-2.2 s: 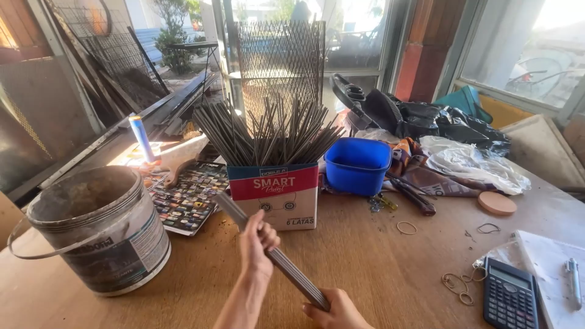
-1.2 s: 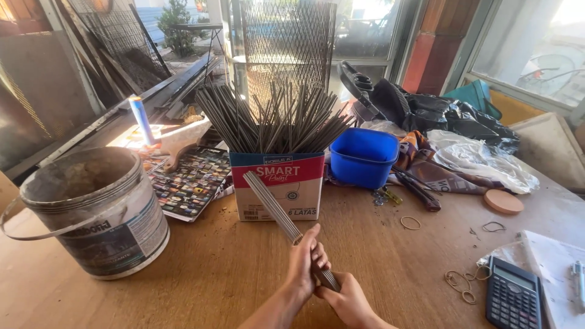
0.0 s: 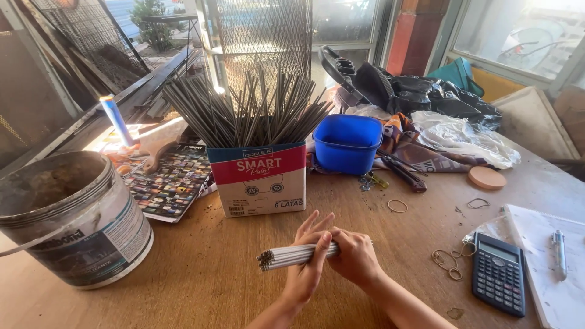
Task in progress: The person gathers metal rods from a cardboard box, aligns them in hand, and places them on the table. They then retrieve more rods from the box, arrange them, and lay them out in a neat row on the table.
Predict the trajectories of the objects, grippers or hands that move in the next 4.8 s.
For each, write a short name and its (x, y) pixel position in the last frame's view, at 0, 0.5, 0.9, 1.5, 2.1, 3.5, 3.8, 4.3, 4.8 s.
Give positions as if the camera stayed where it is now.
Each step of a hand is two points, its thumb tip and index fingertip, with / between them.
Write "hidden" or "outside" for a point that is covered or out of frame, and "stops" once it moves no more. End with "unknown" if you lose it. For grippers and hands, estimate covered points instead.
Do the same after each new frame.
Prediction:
bundle of metal rods: (306, 253) (307, 255) (319, 267) (319, 266) (313, 252) (317, 254) (307, 246) (308, 241) (286, 238)
left hand: (331, 236)/(342, 233) (327, 237)/(327, 214) (345, 256)/(349, 234) (344, 258)/(349, 230) (326, 239)/(330, 219) (335, 242)/(340, 257) (321, 231)/(331, 249) (323, 229)/(329, 244) (294, 218)/(294, 239)
right hand: (330, 238)/(333, 246) (315, 243)/(319, 237) (314, 245)/(318, 241) (321, 243)/(328, 248) (309, 244)/(312, 245) (324, 238)/(329, 243) (333, 234)/(338, 238) (346, 222)/(352, 231) (317, 252)/(321, 235)

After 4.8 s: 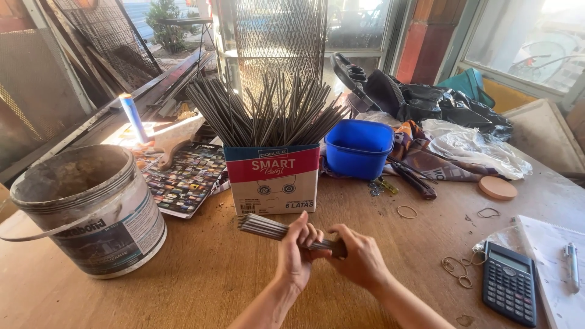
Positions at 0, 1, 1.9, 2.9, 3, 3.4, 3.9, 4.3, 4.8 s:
bundle of metal rods: (297, 236) (287, 230) (305, 240) (297, 237) (297, 235) (292, 233) (286, 230) (291, 232) (271, 224)
rubber band: hidden (345, 241) hidden hidden hidden hidden hidden hidden (343, 227)
left hand: (306, 216)/(306, 237) (288, 207)/(281, 235) (322, 222)/(316, 246) (315, 221)/(306, 245) (314, 219)/(304, 242) (301, 213)/(288, 240) (294, 209)/(288, 237) (303, 210)/(289, 239) (273, 203)/(263, 233)
right hand: (326, 251)/(331, 235) (339, 243)/(343, 234) (339, 242)/(338, 238) (332, 244)/(334, 244) (344, 242)/(343, 243) (343, 246)/(347, 245) (324, 250)/(326, 220) (346, 248)/(349, 243) (348, 239)/(351, 224)

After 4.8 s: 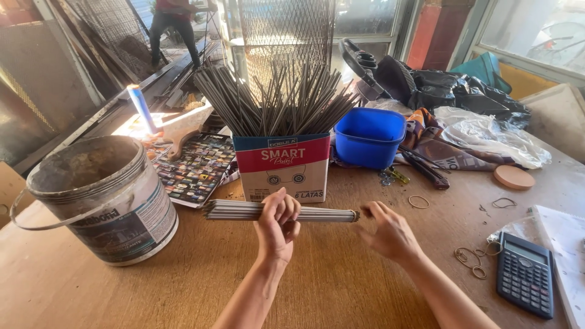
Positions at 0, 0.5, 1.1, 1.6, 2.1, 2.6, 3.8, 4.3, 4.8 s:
bundle of metal rods: (282, 213) (294, 217) (290, 215) (293, 218) (283, 210) stops
rubber band: (355, 216) (360, 221) (364, 225) (363, 224) (361, 222) (359, 223) (359, 219) (365, 218) (364, 221)
left hand: (283, 191)/(274, 221) (293, 193)/(282, 220) (285, 192)/(276, 217) (290, 196)/(281, 218) (273, 187)/(264, 210) (273, 187)/(267, 210) (269, 188)/(263, 209) stops
right hand: (358, 228)/(361, 213) (362, 234)/(366, 232) (365, 230)/(369, 232) (343, 245)/(352, 245) (361, 238)/(375, 234) (358, 222)/(355, 213) (360, 222)/(353, 210) (367, 219)/(362, 210) (366, 221)/(362, 213)

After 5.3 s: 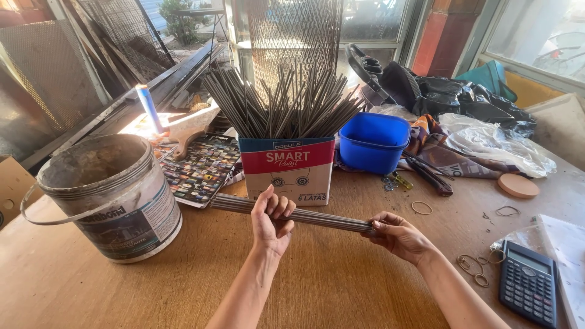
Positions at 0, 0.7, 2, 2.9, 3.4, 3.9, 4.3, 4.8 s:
bundle of metal rods: (292, 215) (280, 211) (306, 228) (391, 203) (411, 220) (406, 221) (402, 224) (402, 224)
left hand: (272, 186)/(268, 211) (262, 183)/(260, 209) (310, 203)/(307, 227) (313, 202)/(318, 210) (318, 208)/(319, 214) (319, 210)/(320, 216) (265, 190)/(246, 187) (250, 188)/(230, 186)
right hand: (375, 223)/(373, 220) (378, 219)/(379, 215) (330, 253)/(342, 251) (394, 219)/(406, 226) (406, 230)/(420, 222) (400, 229)/(421, 221) (392, 213)/(414, 197) (359, 221)/(358, 205)

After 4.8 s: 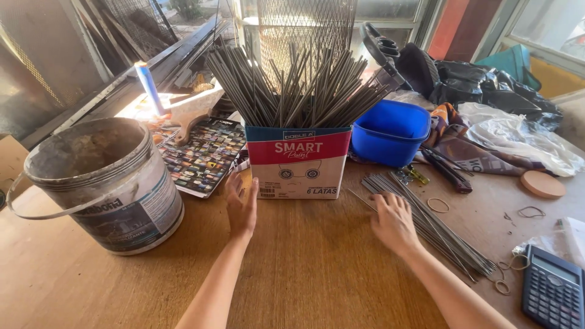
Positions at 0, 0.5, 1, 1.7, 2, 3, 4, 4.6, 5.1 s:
Smart Paint cardboard box: (297, 163) (297, 165) (306, 180) (360, 271) stops
large bunch of metal rods: (297, 91) (297, 91) (304, 106) (364, 170) (363, 173) (377, 168) (381, 182) (374, 179) (368, 180)
left hand: (258, 179)/(235, 175) (271, 184)/(252, 174) (272, 201)/(256, 188) (285, 259)/(243, 182) (322, 227)/(297, 159) (342, 157)/(267, 76) (378, 170)/(361, 82) (371, 132)/(336, 107) (354, 121)/(332, 111)
right hand: (371, 215)/(371, 198) (340, 198)/(353, 171) (330, 217)/(343, 190) (456, 271)/(442, 214) (431, 228)/(437, 163) (406, 183)/(500, 104) (392, 98)/(378, 89) (483, 124)/(452, 124) unknown

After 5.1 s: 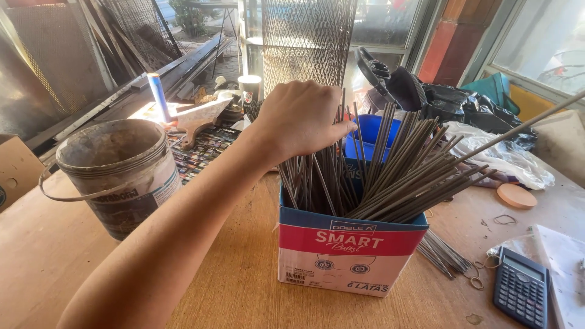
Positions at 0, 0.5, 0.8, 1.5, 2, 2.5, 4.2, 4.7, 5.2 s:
large bunch of metal rods: (356, 171) (353, 169) (364, 169) (370, 177) (359, 181) (372, 178) (366, 178) stops
left hand: (345, 123)/(328, 115) (334, 112)/(327, 117) (345, 118)/(323, 128) (348, 127)/(329, 127) (345, 132)/(327, 130) (350, 133)/(328, 128) (349, 140)/(328, 133) (339, 142)/(324, 141) (332, 136)/(321, 139)

